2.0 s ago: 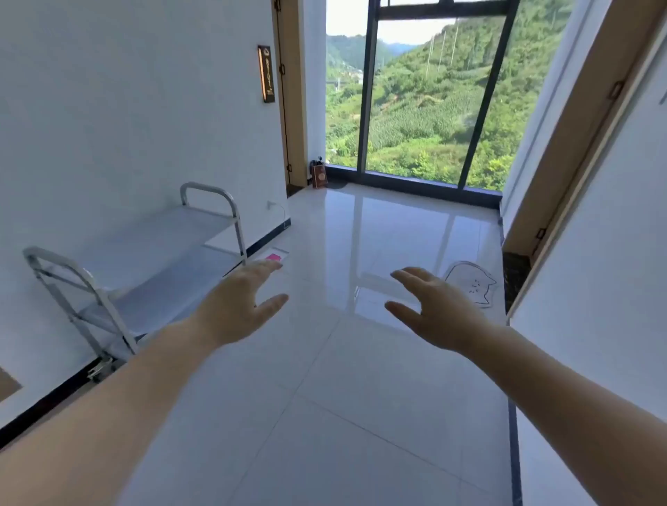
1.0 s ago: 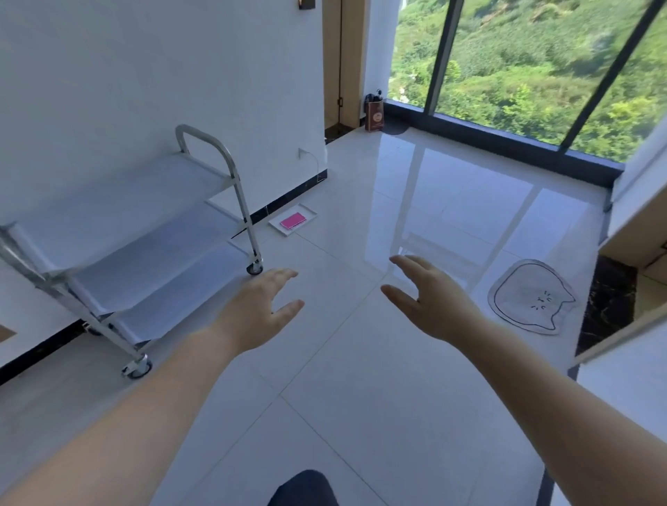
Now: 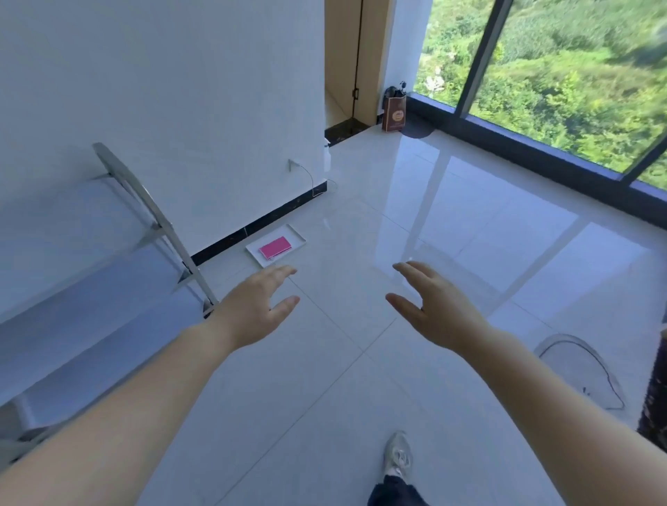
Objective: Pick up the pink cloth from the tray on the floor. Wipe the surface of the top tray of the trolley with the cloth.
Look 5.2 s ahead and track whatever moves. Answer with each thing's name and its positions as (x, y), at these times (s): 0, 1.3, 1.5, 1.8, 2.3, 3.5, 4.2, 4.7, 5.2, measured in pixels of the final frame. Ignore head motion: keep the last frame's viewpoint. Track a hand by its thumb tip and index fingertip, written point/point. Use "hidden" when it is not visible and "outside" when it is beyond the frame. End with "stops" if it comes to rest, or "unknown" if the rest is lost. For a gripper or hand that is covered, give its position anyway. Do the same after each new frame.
pink cloth: (275, 247) (275, 247) (275, 247) (275, 247) (275, 247) (275, 247) (267, 240) (224, 186) (164, 80)
left hand: (296, 293)/(295, 263) (287, 138)/(279, 131) (287, 127)/(279, 122) (281, 125)/(270, 123) (243, 143)/(233, 143) (263, 239)/(255, 238) (256, 237)/(250, 234) (222, 184)/(214, 183) (155, 81)/(157, 88)
right hand: (389, 293)/(394, 262) (328, 117)/(321, 108) (320, 109)/(312, 101) (308, 106)/(300, 102) (268, 120)/(260, 119) (283, 237)/(280, 238) (271, 231)/(274, 233) (224, 167)/(220, 171) (168, 46)/(163, 48)

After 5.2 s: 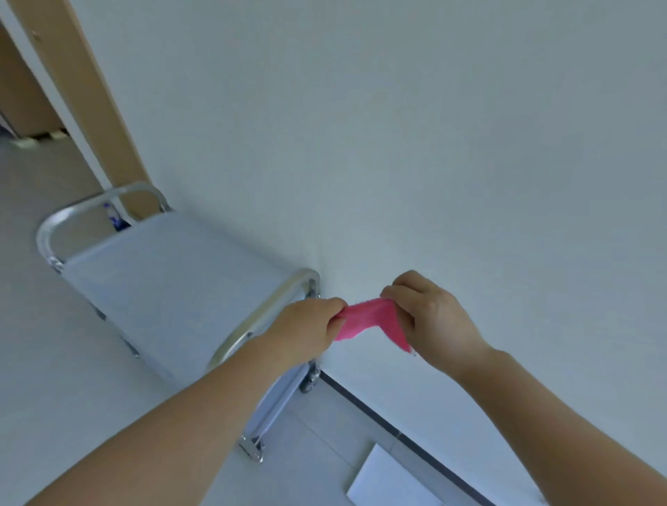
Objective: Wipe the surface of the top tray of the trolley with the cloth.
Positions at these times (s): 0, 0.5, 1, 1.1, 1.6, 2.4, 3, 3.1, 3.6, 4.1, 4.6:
pink cloth: (371, 316) (297, 354) (76, 334) (51, 331) (127, 293) (174, 312) (203, 355) (201, 355) (205, 361) (212, 357) (268, 317)
left hand: (342, 314)/(341, 318) (242, 340)/(244, 345) outside outside (59, 274)/(67, 272) (138, 273)/(147, 276) (154, 315)/(171, 308) (159, 316)/(179, 302) (164, 314)/(187, 304) (156, 313)/(178, 305) (158, 314)/(179, 306)
right hand: (400, 306)/(385, 302) (370, 334)/(340, 333) (99, 303)/(81, 304) (71, 299)/(55, 300) (156, 272)/(145, 274) (187, 315)/(182, 315) (180, 359)/(192, 344) (171, 350)/(190, 334) (173, 349)/(189, 331) (184, 344)/(197, 326) (244, 303)/(258, 291)

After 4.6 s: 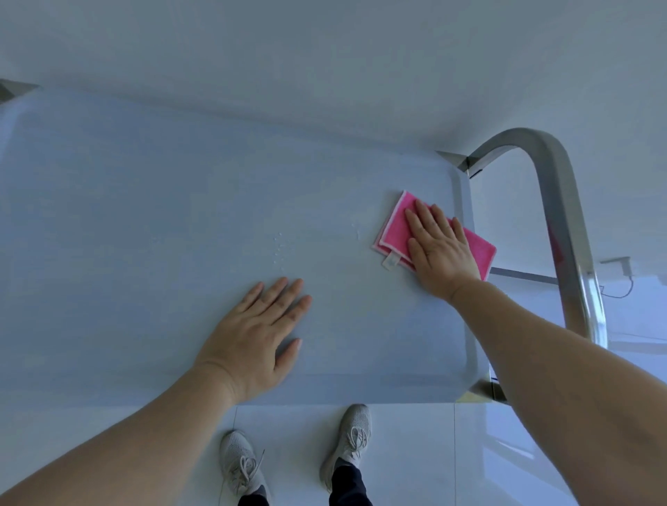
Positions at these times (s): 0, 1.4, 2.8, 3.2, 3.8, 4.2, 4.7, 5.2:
pink cloth: (436, 238) (438, 199) (360, 341) (356, 345) (347, 252) (359, 173) (319, 172) (278, 335)
left hand: (295, 338)/(300, 299) (296, 334)/(301, 297) (289, 318)/(297, 285) (180, 323)/(187, 294) (179, 323)/(190, 290) (177, 322)/(189, 289) (178, 322)/(190, 289) (174, 327)/(192, 293)
right hand: (411, 238)/(410, 206) (415, 194)/(419, 166) (328, 356)/(323, 313) (325, 360)/(320, 315) (318, 262)/(312, 226) (329, 171)/(331, 140) (287, 175)/(286, 141) (241, 351)/(239, 306)

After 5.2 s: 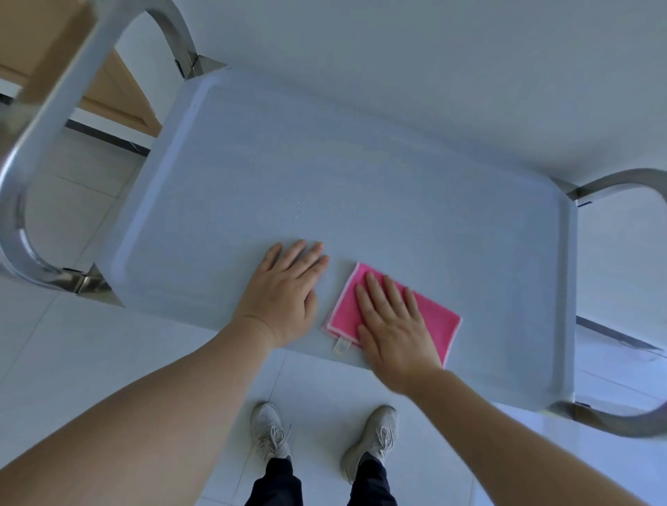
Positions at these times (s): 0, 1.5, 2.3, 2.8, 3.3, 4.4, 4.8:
pink cloth: (394, 317) (381, 190) (341, 152) (295, 279) (279, 306) (278, 151) (275, 115)
left hand: (311, 290)/(319, 265) (212, 272)/(231, 253) (210, 273)/(230, 249) (209, 263)/(216, 234) (168, 275)/(186, 236) (155, 273)/(175, 231) (162, 277)/(179, 243)
right hand: (360, 324)/(360, 284) (351, 188)/(350, 156) (309, 152)/(309, 120) (260, 285)/(259, 245) (249, 314)/(245, 273) (247, 153)/(239, 119) (243, 115)/(238, 84)

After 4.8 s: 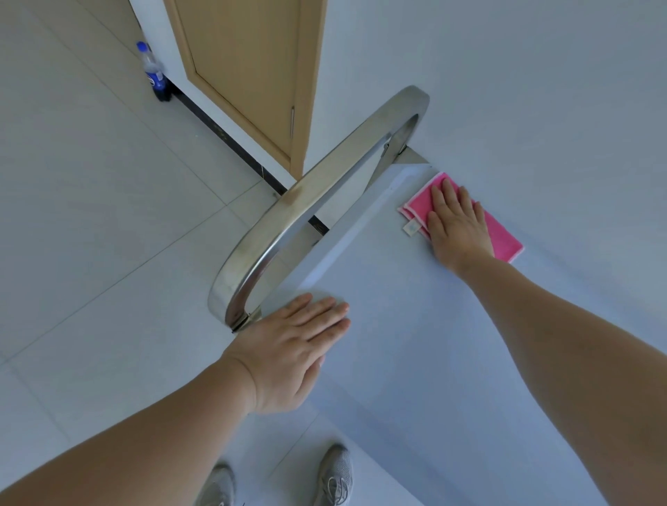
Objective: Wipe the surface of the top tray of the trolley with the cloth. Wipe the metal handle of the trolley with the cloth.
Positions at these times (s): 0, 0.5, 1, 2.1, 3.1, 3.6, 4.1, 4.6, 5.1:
pink cloth: (462, 224) (433, 190) (401, 215) (339, 297) (306, 376) (208, 447) outside (203, 314) (254, 345)
left hand: (322, 354)/(340, 318) (324, 352)/(344, 313) (323, 356)/(341, 324) (200, 447)/(224, 436) outside outside/(125, 457) outside outside/(133, 489) outside
right hand: (432, 213)/(436, 184) (403, 179)/(408, 152) (367, 210)/(368, 177) (299, 299)/(302, 254) (278, 397)/(270, 346) (250, 449)/(203, 444) outside/(95, 498) (221, 359)/(198, 334) (265, 393)/(236, 355)

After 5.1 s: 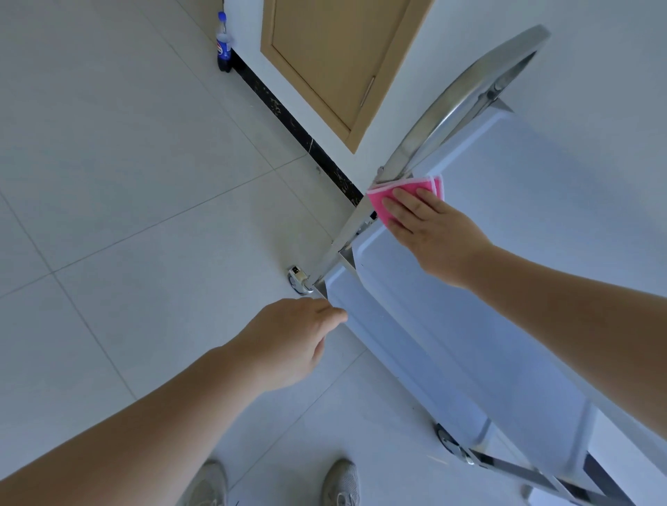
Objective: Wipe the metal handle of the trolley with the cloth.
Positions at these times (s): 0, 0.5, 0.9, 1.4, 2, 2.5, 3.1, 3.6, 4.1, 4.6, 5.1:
pink cloth: (406, 198) (462, 255) (524, 317) (628, 423) outside outside outside outside outside outside outside
left hand: (324, 325)/(350, 308) (377, 369)/(403, 356) (431, 405)/(456, 395) (544, 476)/(563, 475) outside outside outside outside outside outside outside
right hand: (408, 241)/(384, 211) (466, 298)/(444, 265) (527, 357)/(502, 322) (642, 468)/(604, 424) outside outside outside outside outside outside outside

